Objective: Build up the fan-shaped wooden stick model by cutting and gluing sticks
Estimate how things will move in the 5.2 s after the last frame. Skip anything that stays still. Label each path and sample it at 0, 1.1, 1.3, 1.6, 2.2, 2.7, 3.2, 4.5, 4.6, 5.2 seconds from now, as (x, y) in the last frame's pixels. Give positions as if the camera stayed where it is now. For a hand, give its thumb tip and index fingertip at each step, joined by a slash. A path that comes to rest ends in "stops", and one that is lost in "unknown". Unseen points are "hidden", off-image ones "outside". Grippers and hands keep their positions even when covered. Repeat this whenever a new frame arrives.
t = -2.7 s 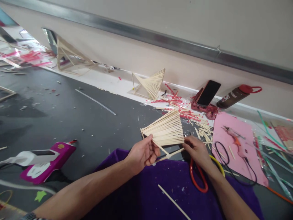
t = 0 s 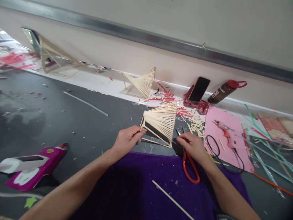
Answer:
left hand: (142, 133)/(145, 133) (140, 128)/(143, 129) (139, 128)/(142, 128) (140, 128)/(142, 127) (142, 130)/(142, 128) (140, 128)/(141, 126) (139, 128)/(140, 126) (146, 139)/(148, 138) (146, 138)/(148, 138) (148, 141)/(150, 142)
right hand: (179, 139)/(178, 140) (175, 140)/(175, 133) (174, 140)/(174, 133) (176, 142)/(173, 137) (169, 148)/(169, 147) (166, 151)/(167, 150) (164, 153)/(165, 154) (174, 145)/(175, 142) (174, 144)/(175, 141) (178, 148)/(169, 141)

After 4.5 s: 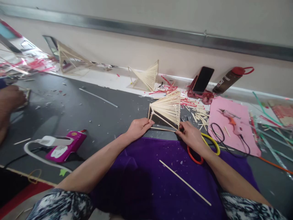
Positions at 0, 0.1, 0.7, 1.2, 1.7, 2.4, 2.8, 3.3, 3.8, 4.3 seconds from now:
fan-shaped wooden stick model: (167, 111) (167, 111) (166, 109) (166, 108) (162, 103) (146, 98) (162, 106) (162, 102) (152, 107) (151, 106)
left hand: (152, 124)/(154, 125) (152, 124)/(154, 125) (154, 125)/(156, 127) (155, 127)/(154, 132) (149, 121)/(151, 125) (145, 118)/(148, 122) (150, 122)/(150, 126) (149, 120)/(149, 121) (139, 120)/(139, 122) (140, 122)/(139, 121)
right hand: (178, 131)/(179, 128) (178, 130)/(179, 128) (182, 133)/(173, 127) (181, 131)/(177, 131) (200, 116)/(196, 116) (196, 120)/(193, 122) (213, 114)/(210, 115) (199, 119)/(196, 113) (195, 123)/(193, 118) (193, 123)/(191, 119)

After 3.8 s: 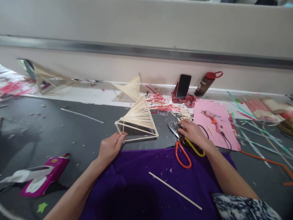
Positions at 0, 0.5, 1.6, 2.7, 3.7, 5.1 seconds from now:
left hand: (125, 135)/(127, 136) (127, 137)/(127, 135) (126, 139)/(128, 139) (126, 140)/(127, 140) (126, 139)/(129, 138) (158, 153)/(159, 145)
right hand: (181, 129)/(179, 125) (179, 129)/(178, 125) (164, 111)/(164, 107) (165, 112)/(166, 113) (173, 108)/(174, 109) (164, 152)/(163, 153)

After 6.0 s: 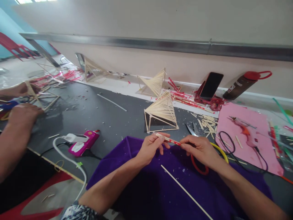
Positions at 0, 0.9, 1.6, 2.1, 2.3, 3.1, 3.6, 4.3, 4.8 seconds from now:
red and clear chopstick wrapper: (170, 140) (173, 139) (171, 145) (177, 144) (176, 145) (222, 105) (205, 98) hidden hidden
wooden chopstick: hidden hidden (161, 138) (168, 140) (169, 142) (161, 130) (174, 148) (173, 153) (170, 147)
wooden chopstick: hidden hidden (160, 139) (167, 141) (168, 143) (161, 131) (174, 148) (170, 153) (167, 149)
left hand: (165, 137)/(169, 137) (160, 132)/(164, 132) (165, 139)/(169, 141) (162, 136)/(166, 133) (162, 136)/(166, 135) (138, 120)/(141, 122) (156, 131)/(159, 135) (158, 135)/(163, 139) (162, 138)/(165, 139)
right hand: (182, 145)/(179, 148) (183, 141)/(181, 145) (176, 146)/(175, 151) (178, 144)/(177, 148) (178, 145)/(176, 148) (232, 116)/(228, 116) (214, 102)/(210, 101) (179, 118)/(177, 120) (180, 154)/(177, 159)

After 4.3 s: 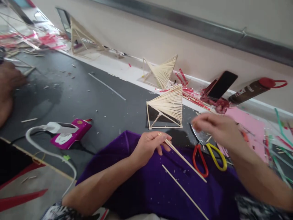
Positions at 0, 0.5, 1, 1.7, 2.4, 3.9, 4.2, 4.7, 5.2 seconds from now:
wooden chopstick: (184, 159) (178, 149) (172, 143) (180, 151) (186, 158) (176, 147) (174, 146) (184, 149) (188, 164)
wooden chopstick: (184, 160) (179, 161) (174, 155) (187, 161) (194, 200) stops
left hand: (167, 135)/(171, 140) (171, 140)/(173, 140) (173, 141)/(175, 140) (175, 142)/(176, 141) (175, 155)/(177, 155) (174, 144)/(175, 143) (177, 148)/(178, 145) (183, 163)/(183, 165) (179, 166)/(182, 168)
right hand: (195, 120)/(191, 121) (187, 157)/(182, 162) (184, 154)/(184, 161) (197, 173)/(196, 176) (209, 176)/(204, 178) (196, 165)/(194, 166) (195, 168)/(193, 171) (195, 177)/(190, 177) (207, 166)/(195, 161)

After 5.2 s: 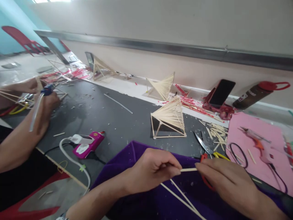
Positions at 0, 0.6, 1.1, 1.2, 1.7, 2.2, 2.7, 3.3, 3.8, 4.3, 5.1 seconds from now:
wooden chopstick: (188, 170) (175, 122) (176, 119) (174, 119) (170, 122) (168, 123) stops
left hand: (178, 170)/(182, 173) (156, 122)/(160, 116) (155, 123)/(159, 117) (155, 123)/(159, 117) (154, 122)/(157, 117) (155, 121)/(158, 119) (155, 122)/(157, 119) (154, 123)/(158, 121) (154, 122)/(156, 119) (155, 121)/(158, 119) (155, 123)/(158, 121)
right hand: (209, 173)/(196, 168) (194, 128)/(190, 126) (195, 125)/(191, 125) (192, 125)/(188, 125) (181, 126)/(178, 127) (180, 126)/(177, 128) (179, 126)/(175, 129) (179, 129)/(175, 127) (179, 129)/(176, 129) (178, 130)/(174, 129) (179, 129)/(177, 129)

